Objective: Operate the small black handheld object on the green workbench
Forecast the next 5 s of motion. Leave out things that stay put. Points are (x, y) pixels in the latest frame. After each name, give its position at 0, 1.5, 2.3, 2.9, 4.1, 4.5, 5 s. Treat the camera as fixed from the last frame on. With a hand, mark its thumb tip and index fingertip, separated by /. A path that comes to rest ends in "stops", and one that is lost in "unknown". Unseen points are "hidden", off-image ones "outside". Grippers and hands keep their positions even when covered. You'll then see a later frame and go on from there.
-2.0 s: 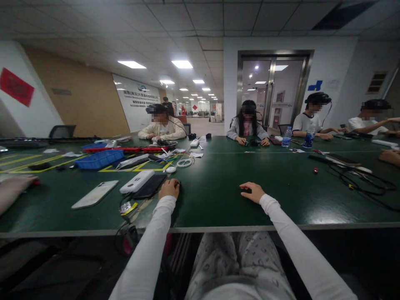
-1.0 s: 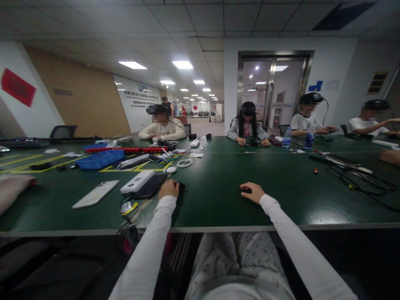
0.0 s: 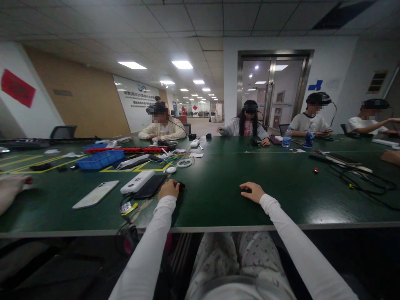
small black handheld device: (181, 186) (183, 187) (237, 188) (235, 189) (222, 183) (191, 184) (183, 185)
left hand: (178, 183)/(176, 184) (184, 184)/(182, 184) (236, 188)/(237, 187) (231, 182)/(232, 180) (223, 185)/(224, 182) (188, 180)/(186, 179) (178, 181)/(177, 180)

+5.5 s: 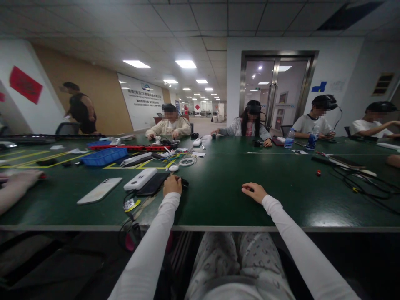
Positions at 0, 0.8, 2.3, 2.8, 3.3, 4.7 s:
small black handheld device: (184, 182) (184, 183) (185, 183) (185, 183) (184, 183) (242, 185)
left hand: (180, 179)/(179, 178) (183, 180)/(180, 180) (185, 181)/(182, 181) (184, 181)/(182, 180) (184, 181)/(182, 180) (236, 183)/(237, 182)

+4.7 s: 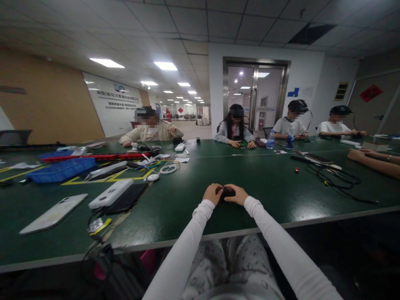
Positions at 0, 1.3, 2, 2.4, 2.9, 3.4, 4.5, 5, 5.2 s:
small black handheld device: (227, 192) (171, 191) (160, 195) stops
left hand: (221, 190)/(222, 188) (171, 190)/(171, 188) (157, 193)/(156, 192) (160, 194)/(158, 193) (160, 194)/(159, 193) (160, 193)/(159, 192) (160, 193)/(161, 192) (160, 193)/(158, 195) (159, 192)/(157, 194)

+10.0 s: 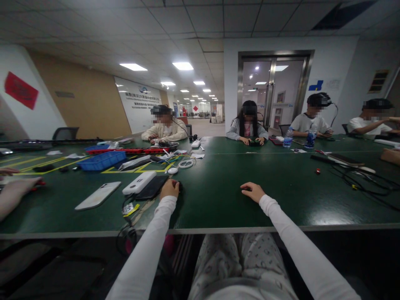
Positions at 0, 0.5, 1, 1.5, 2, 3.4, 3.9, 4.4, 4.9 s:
small black handheld device: (179, 186) (180, 187) (181, 187) (182, 187) (183, 189) (211, 185) (237, 187) (236, 188) (214, 181)
left hand: (178, 183)/(176, 182) (179, 184)/(178, 183) (180, 184)/(180, 183) (181, 184)/(181, 183) (182, 186)/(182, 186) (211, 184)/(211, 183) (235, 186)/(236, 185) (228, 179)/(228, 176) (213, 181)/(214, 179)
right hand: (243, 191)/(241, 187) (243, 191)/(241, 188) (243, 191)/(241, 187) (243, 191)/(241, 187) (191, 198)/(192, 192) (243, 189)/(242, 181) (239, 194)/(237, 182) (239, 193)/(238, 182) (241, 187)/(241, 179)

